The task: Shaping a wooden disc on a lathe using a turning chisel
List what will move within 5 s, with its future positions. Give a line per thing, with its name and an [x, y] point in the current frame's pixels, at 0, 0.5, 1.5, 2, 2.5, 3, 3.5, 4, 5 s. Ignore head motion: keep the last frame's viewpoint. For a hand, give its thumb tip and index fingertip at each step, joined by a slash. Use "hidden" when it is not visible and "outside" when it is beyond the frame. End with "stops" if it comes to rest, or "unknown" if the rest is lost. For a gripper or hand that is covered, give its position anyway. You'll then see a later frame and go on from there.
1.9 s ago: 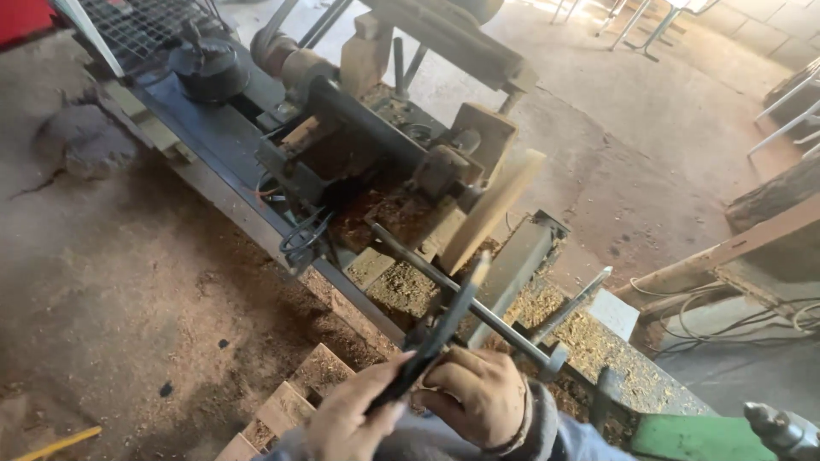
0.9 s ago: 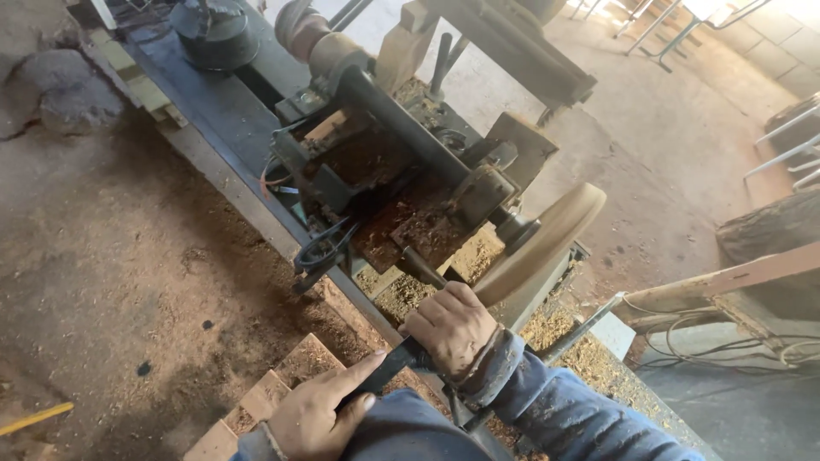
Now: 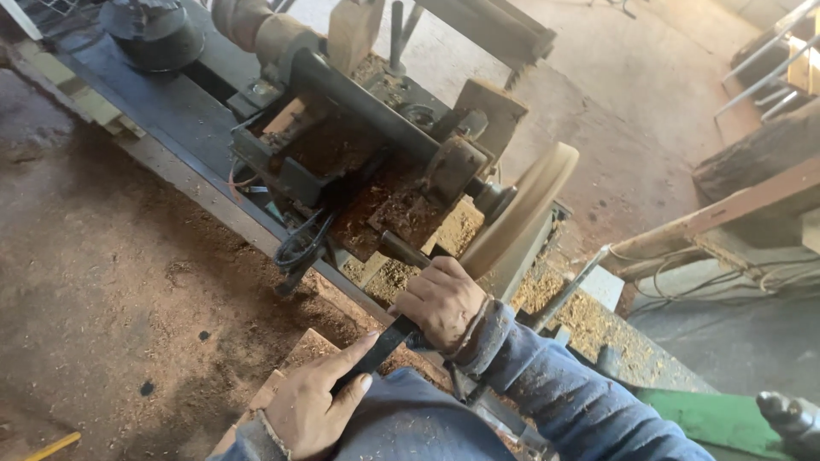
right hand: [384, 300]/[408, 311] [387, 294]/[408, 310] [395, 286]/[396, 297] [386, 282]/[395, 296] [380, 286]/[392, 299] [382, 301]/[389, 297] [383, 298]/[395, 304] stops

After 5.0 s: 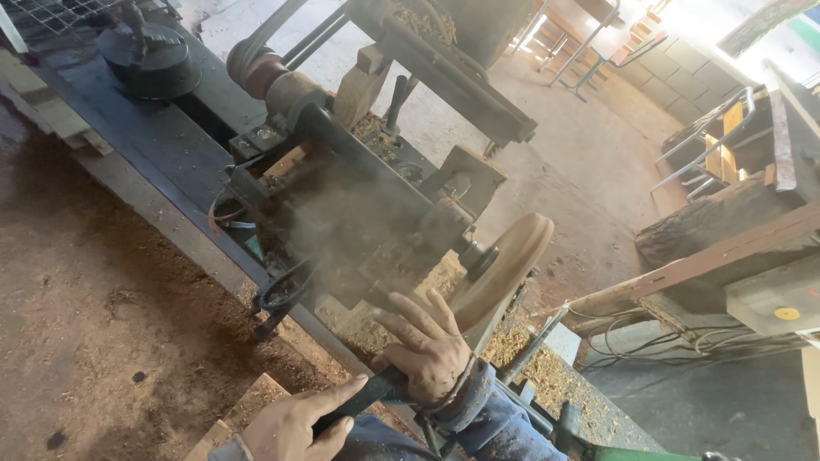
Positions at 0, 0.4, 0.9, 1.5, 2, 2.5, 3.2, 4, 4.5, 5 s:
right hand: [376, 350]/[391, 361] [371, 355]/[386, 356] [373, 351]/[389, 357] [384, 348]/[393, 359] [373, 353]/[386, 354] [382, 363]/[382, 358] [387, 350]/[387, 358] [394, 344]/[390, 358] [420, 381]/[389, 357] [394, 354]/[385, 344]

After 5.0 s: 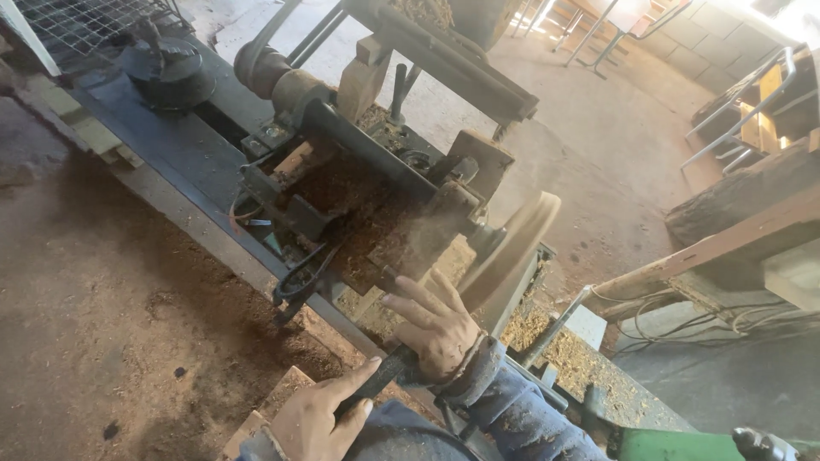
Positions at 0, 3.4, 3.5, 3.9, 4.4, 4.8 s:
right hand: [402, 332]/[394, 324] [406, 330]/[384, 315] [405, 332]/[383, 317] [391, 332]/[391, 330] [419, 350]/[395, 332] [399, 327]/[392, 329]

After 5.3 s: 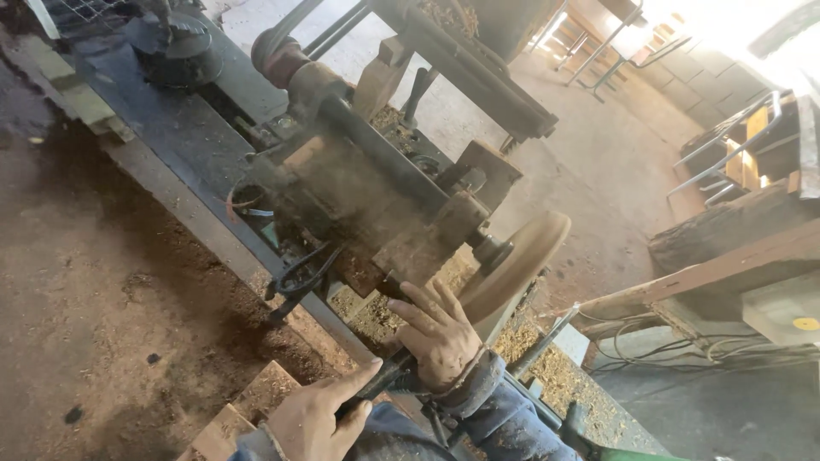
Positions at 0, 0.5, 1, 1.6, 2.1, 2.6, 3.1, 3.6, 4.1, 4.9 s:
dark-handled turning chisel: [396, 366] [394, 366] [393, 367] [395, 366] [396, 367] [385, 383] [396, 387] [402, 379] stops
left hand: [366, 407]/[381, 357] [362, 407]/[380, 357] [361, 406]/[380, 358] [362, 409]/[380, 358] [360, 409]/[381, 361] [353, 425]/[354, 379] [373, 425]/[385, 376] [377, 419]/[386, 373] stops
right hand: [419, 363]/[400, 341] [393, 328]/[401, 343] [390, 333]/[398, 343] [396, 329]/[392, 329] [392, 326]/[387, 319] [386, 390]/[361, 372] [388, 372]/[396, 362] [400, 348]/[417, 360] [403, 344]/[421, 361] [393, 352]/[408, 357]

